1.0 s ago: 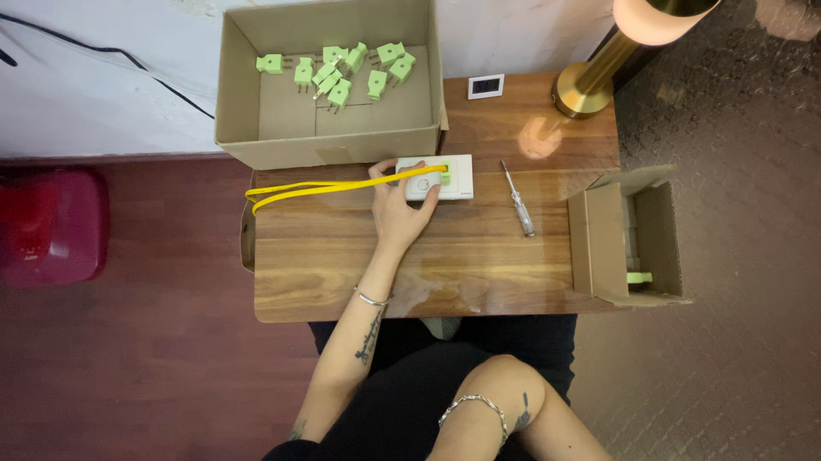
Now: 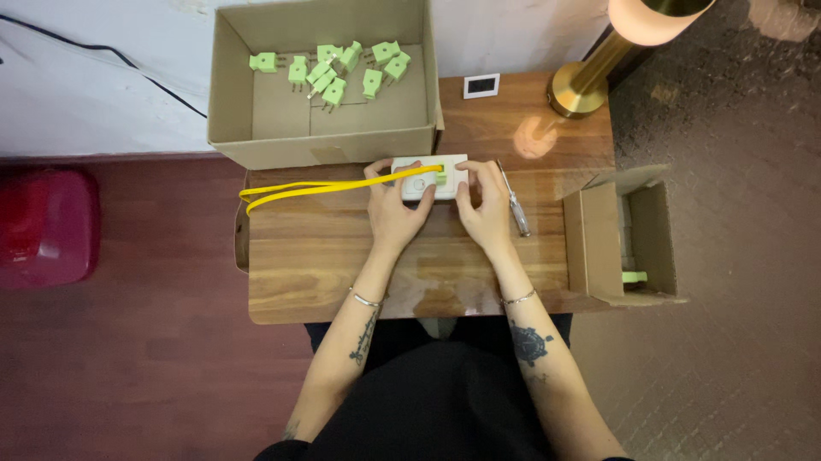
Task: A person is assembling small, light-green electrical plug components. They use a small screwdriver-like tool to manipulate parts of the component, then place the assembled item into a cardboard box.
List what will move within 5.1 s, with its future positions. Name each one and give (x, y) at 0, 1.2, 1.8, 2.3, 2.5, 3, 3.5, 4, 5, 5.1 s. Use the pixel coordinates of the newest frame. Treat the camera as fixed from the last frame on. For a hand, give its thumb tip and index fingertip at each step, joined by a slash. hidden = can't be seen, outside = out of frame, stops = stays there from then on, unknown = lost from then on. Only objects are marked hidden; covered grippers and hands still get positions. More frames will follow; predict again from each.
right hand: (460, 183)/(455, 166) (436, 180)/(444, 156) stops

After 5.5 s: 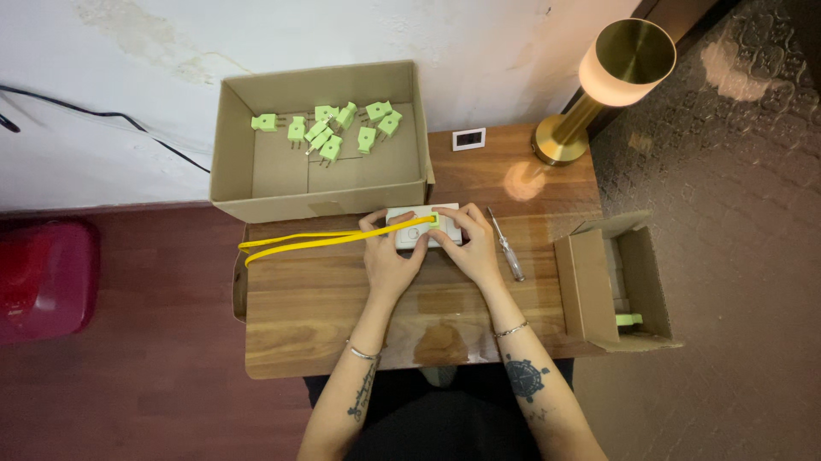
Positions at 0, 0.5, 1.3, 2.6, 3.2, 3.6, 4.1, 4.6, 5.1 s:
left hand: (428, 236)/(412, 216) (428, 236)/(412, 216) (428, 236)/(412, 217) (428, 237)/(414, 221) (430, 238)/(414, 220) (432, 239)/(417, 219) (418, 231)/(415, 218) stops

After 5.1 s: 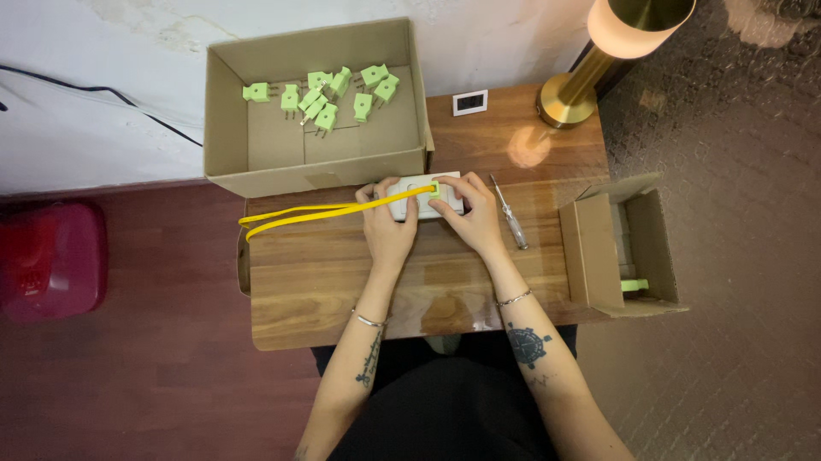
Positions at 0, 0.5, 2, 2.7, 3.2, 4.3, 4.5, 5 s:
left hand: (414, 198)/(397, 181) (420, 199)/(405, 181) (434, 208)/(414, 181) stops

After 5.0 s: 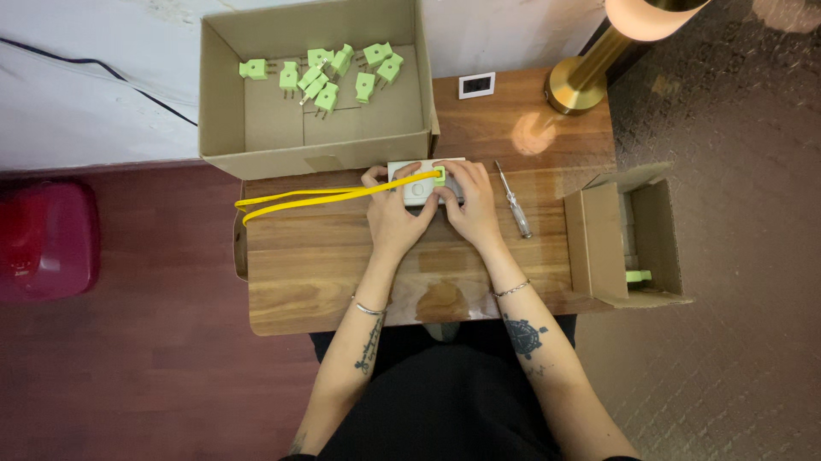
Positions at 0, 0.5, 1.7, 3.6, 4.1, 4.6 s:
light-green plug with yellow cable: (439, 175) (439, 176) (440, 175) (454, 242) (455, 240) (459, 237)
right hand: (434, 186)/(434, 165) (435, 185)/(435, 165) (435, 185)/(435, 167) (454, 249)/(452, 231) (456, 248)/(453, 230) (456, 247)/(461, 227)

